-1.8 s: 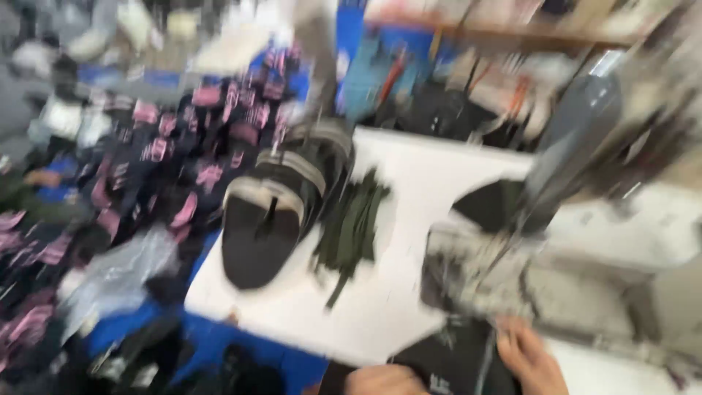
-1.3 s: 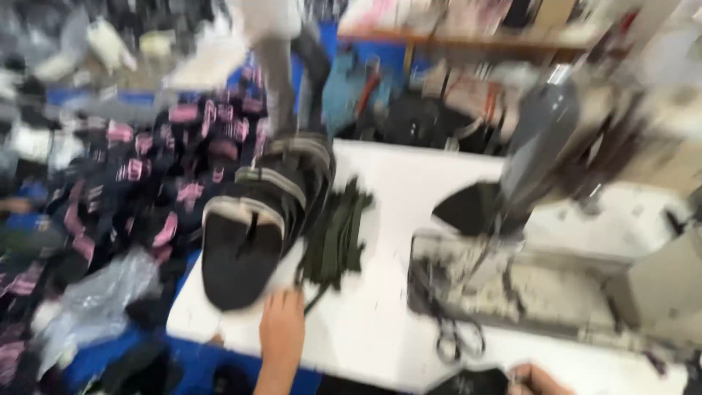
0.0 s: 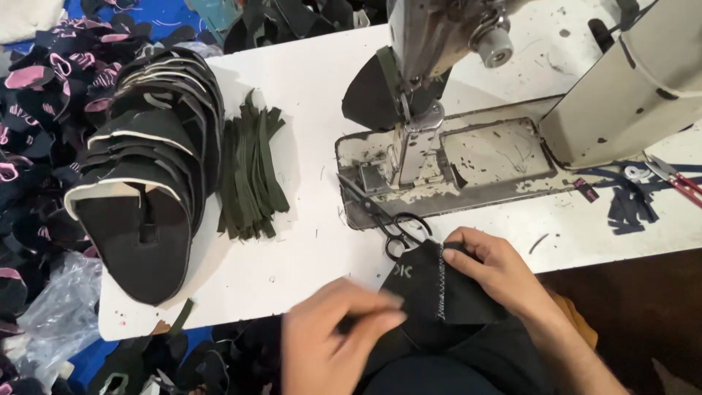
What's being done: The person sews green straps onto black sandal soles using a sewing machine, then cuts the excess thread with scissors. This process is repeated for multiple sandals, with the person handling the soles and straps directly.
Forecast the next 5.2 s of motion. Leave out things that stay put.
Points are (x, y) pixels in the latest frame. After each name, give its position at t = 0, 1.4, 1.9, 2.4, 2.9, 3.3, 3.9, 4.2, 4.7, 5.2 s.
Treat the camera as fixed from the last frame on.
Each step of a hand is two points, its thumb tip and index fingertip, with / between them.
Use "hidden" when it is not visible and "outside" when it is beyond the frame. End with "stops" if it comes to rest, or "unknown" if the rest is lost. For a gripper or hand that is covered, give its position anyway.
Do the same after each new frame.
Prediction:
black shoe upper: (441, 296) (446, 312) (438, 254) (440, 191) (442, 184) (452, 179) (447, 177) (449, 167) stops
green strap: hidden (437, 309) (430, 251) (419, 181) (427, 168) (432, 155) (413, 156) (413, 150) (413, 158) (411, 161)
left hand: (394, 308)/(387, 301) (436, 267)/(416, 248) (426, 196)/(410, 201) (406, 133)/(401, 145) (406, 131)/(401, 127) (413, 155)/(407, 116) (405, 165)/(415, 151) (401, 149)/(412, 131) stops
right hand: (448, 257)/(445, 261) (449, 271)/(447, 273) (451, 203)/(457, 187) (435, 140)/(449, 126) (432, 142)/(448, 106) (436, 138)/(444, 110) (433, 123)/(441, 112) (432, 107)/(440, 96) (446, 177)/(453, 130) (431, 179)/(453, 132)

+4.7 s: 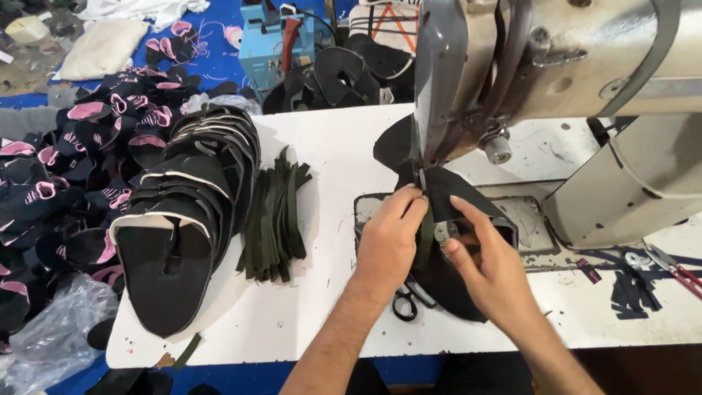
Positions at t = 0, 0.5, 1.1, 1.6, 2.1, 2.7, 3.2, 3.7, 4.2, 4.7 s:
black scissors: (406, 298) (406, 298) (406, 298) (406, 298) (406, 298) (419, 281) (402, 268) (418, 259) stops
black shoe upper with green strap: (398, 143) (398, 143) (398, 143) (398, 143) (398, 143) (335, 161) (334, 169) (342, 82) stops
black shoe upper: (452, 236) (451, 237) (455, 219) (445, 216) (449, 211) (442, 217) (442, 217) (442, 217) (439, 175) (421, 168)
green strap: (426, 228) (424, 229) (435, 186) (427, 181) (438, 172) (430, 185) (430, 185) (430, 185) (422, 174) (412, 160)
left hand: (413, 216)/(424, 198) (413, 216)/(422, 199) (423, 199)/(420, 204) (407, 185)/(411, 197) (403, 193)/(406, 201) (352, 188)/(336, 186) (330, 195)/(311, 187) (400, 202)/(402, 190) (420, 204)/(421, 205) (415, 200)/(420, 198)
right hand: (450, 241)/(458, 200) (436, 241)/(457, 201) (444, 181)/(443, 163) (438, 176)/(439, 168) (427, 309)/(425, 285) (416, 304)/(425, 294) (397, 290)/(407, 277) (444, 230)/(464, 198) (449, 209)/(448, 195) (462, 210)/(440, 191)

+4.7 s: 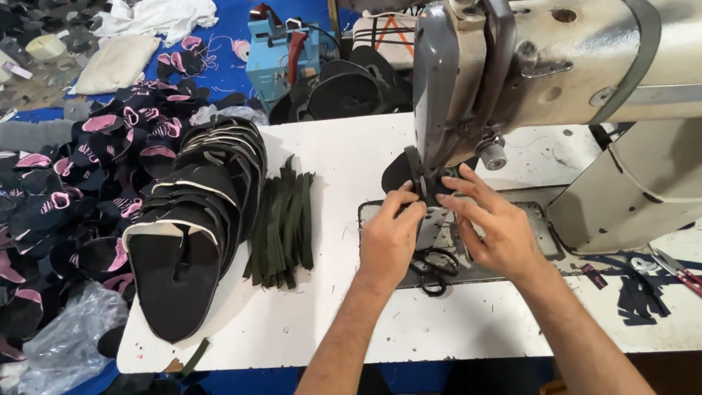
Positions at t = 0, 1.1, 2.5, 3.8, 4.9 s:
black shoe upper: (422, 178) (406, 167) stops
black shoe upper with white trim: (172, 279) (172, 279) (461, 367) (481, 372) (462, 380)
green strap: hidden hidden hidden (459, 361) (459, 375)
left hand: (418, 209)/(422, 207) (315, 252)/(299, 242) (268, 262)/(259, 267) (459, 337)/(456, 333) (454, 337)/(440, 318)
right hand: (465, 218)/(442, 199) (505, 203)/(493, 203) (499, 337)/(500, 334) (472, 326)/(468, 326) (465, 335)/(463, 341)

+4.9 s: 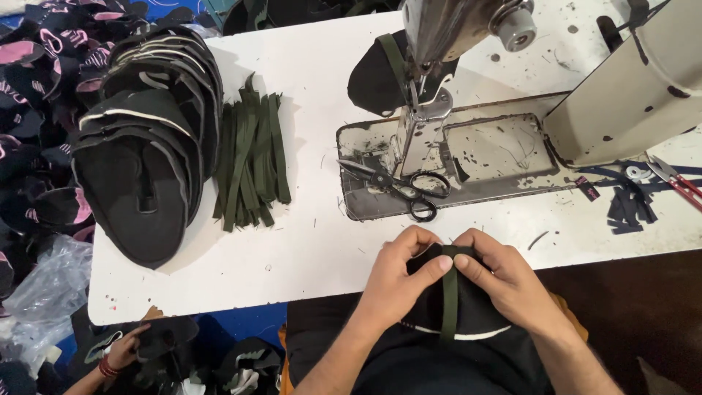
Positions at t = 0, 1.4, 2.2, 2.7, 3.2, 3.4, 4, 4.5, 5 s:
black shoe upper with white trim: (455, 302) (444, 193) (459, 173) (461, 169) (465, 172) (474, 170) (475, 173) (487, 129) (457, 132)
green strap: (450, 296) (420, 176) (413, 154) (422, 156) (426, 157) (428, 160) (428, 137) (420, 114) (427, 106)
left hand: (446, 260)/(431, 241) (410, 114)/(406, 122) (397, 124)/(412, 104) (410, 142)/(421, 131) (408, 139)/(420, 120) (412, 142)/(422, 119) (399, 123)/(406, 107) (430, 140)/(417, 136) (404, 104)/(407, 125)
right hand: (457, 257)/(454, 262) (448, 124)/(446, 106) (441, 127)/(440, 95) (439, 113)/(440, 89) (461, 144)/(468, 105) (441, 182)/(460, 121) (445, 161)/(464, 116) (450, 97)/(452, 66) (442, 95)/(441, 75)

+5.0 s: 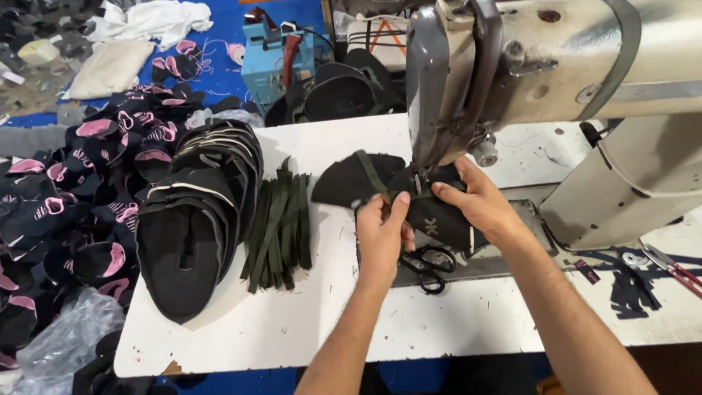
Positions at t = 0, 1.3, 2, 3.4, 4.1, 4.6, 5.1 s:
black scissors: (423, 267) (417, 272) (409, 259) stops
black shoe upper: (356, 180) (356, 180) (329, 196) (341, 101) stops
black shoe upper with white trim: (448, 215) (443, 215) (443, 215) (413, 177) (400, 174) (396, 162) (398, 174)
green strap: (371, 172) (371, 172) (339, 212) hidden hidden hidden hidden
green strap: (422, 194) (431, 188) (431, 188) (414, 175) (406, 165) (406, 152) (405, 163)
left hand: (404, 193)/(406, 209) (373, 208)/(366, 206) (348, 219)/(337, 218) (412, 209)/(413, 201) (408, 201)/(410, 197) (407, 191)/(402, 191) (197, 272)/(137, 294)
right hand: (434, 186)/(434, 171) (440, 303)/(442, 287) (404, 279)/(409, 284) (432, 222)/(433, 204) (438, 203)/(431, 193) unknown

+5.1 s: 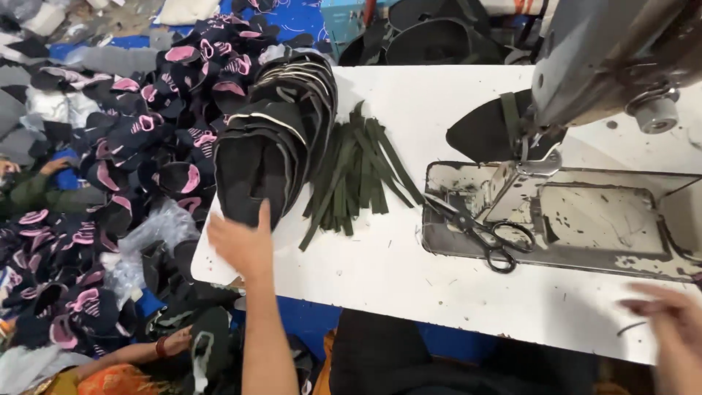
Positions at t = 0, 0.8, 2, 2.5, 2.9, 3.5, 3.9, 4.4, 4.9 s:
black shoe upper: (252, 181) (474, 313) (579, 370) (575, 367) (572, 372) (547, 331) (544, 264) (544, 235) (554, 222)
green strap: hidden hidden (540, 345) (533, 349) (544, 359) (527, 318) (522, 235) (521, 218) (532, 194)
left hand: (266, 204)/(212, 214) (397, 315)/(398, 297) (540, 327)/(537, 325) (540, 313)/(534, 314) (550, 322)/(532, 290) (530, 286)/(515, 285) (524, 186)/(519, 193) (523, 164)/(518, 165) (518, 191)/(516, 144)
right hand: (676, 315)/(660, 302) (551, 268)/(539, 252) (559, 314)/(550, 315) (557, 314)/(545, 317) (554, 322)/(545, 324) (548, 303)/(550, 288) (557, 211)/(566, 188) (561, 182)/(582, 154) (556, 173)/(574, 144)

